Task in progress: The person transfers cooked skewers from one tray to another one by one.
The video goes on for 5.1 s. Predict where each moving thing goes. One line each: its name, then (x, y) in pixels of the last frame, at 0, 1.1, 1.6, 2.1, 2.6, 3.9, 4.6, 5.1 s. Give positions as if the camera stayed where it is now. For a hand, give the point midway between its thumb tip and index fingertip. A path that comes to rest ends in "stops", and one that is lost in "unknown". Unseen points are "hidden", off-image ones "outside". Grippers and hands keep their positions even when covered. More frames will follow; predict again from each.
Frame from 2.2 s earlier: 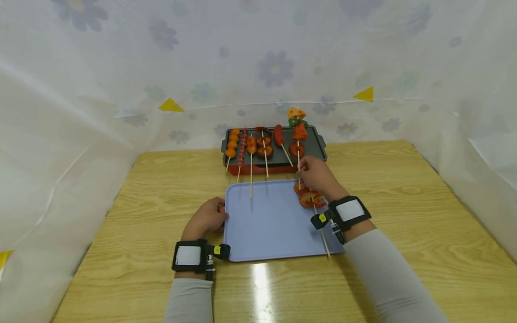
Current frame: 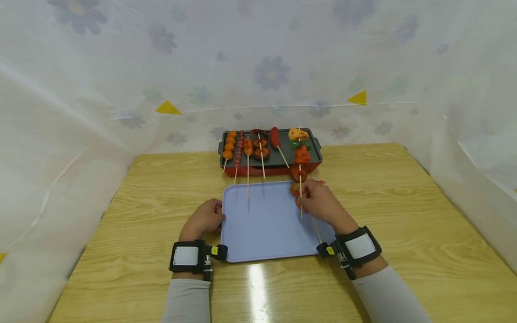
mixed vegetable skewer with peppers and mushroom: (301, 156) (304, 178) (299, 187) (297, 193) (296, 196) stops
right hand: (303, 198) (311, 221) (310, 230) (310, 234) (310, 236) (298, 213) (303, 194) (294, 171)

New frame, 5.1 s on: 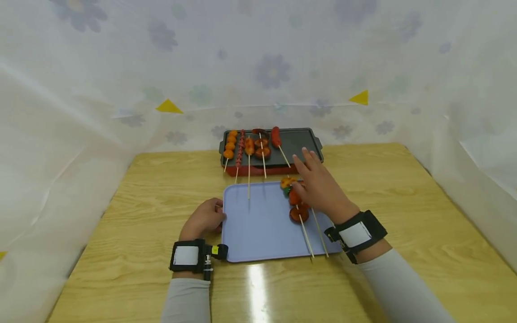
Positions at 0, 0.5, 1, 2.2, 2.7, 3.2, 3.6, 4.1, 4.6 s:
red sausage skewer: (277, 143) (277, 143) (277, 143) (277, 143) (281, 148) (282, 150) (280, 148) (278, 153) (280, 164)
right hand: (295, 170) (292, 157) (284, 150) (287, 153) (291, 162) (291, 169) (287, 171) (286, 176) (288, 188)

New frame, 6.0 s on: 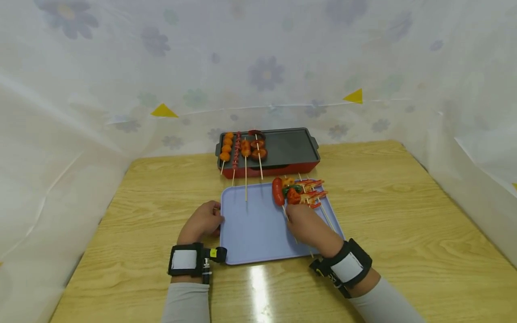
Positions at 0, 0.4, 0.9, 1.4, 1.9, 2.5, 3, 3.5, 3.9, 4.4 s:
right hand: (292, 221) (291, 226) (290, 222) (287, 192) (298, 185) (336, 176) (335, 197) (332, 206) stops

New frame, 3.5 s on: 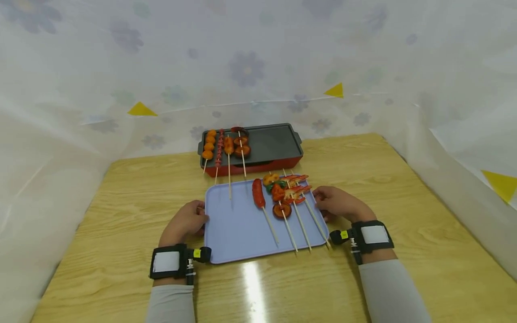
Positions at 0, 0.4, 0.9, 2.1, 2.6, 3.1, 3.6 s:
left hand: (210, 213) (210, 213) (208, 212) (209, 208) (206, 183) (237, 167) (245, 150)

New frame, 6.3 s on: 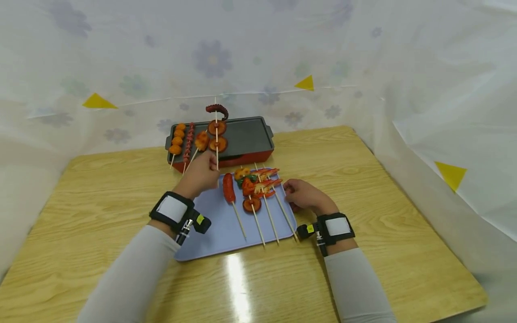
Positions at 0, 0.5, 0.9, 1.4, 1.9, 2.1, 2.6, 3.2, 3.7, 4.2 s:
skewer with two mushrooms and a dark curved piece: (217, 141) (220, 153) (219, 163) (219, 183) (216, 194) (214, 198) (215, 203) (209, 198) (212, 200) (215, 202)
left hand: (218, 169) (223, 182) (222, 194) (220, 214) (218, 225) (217, 230) (219, 233) (215, 226) (218, 229) (220, 229)

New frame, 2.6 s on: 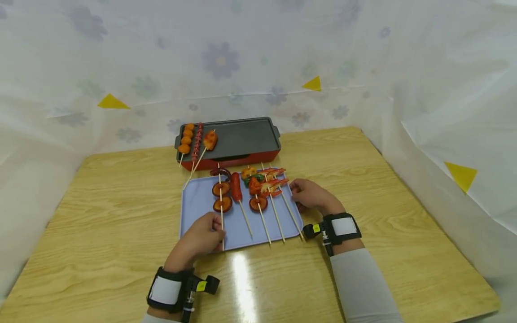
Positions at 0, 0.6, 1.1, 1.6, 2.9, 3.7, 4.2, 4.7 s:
left hand: (225, 230) (222, 224) (225, 226) (227, 227) (227, 230) (225, 226) (210, 208) (186, 197)

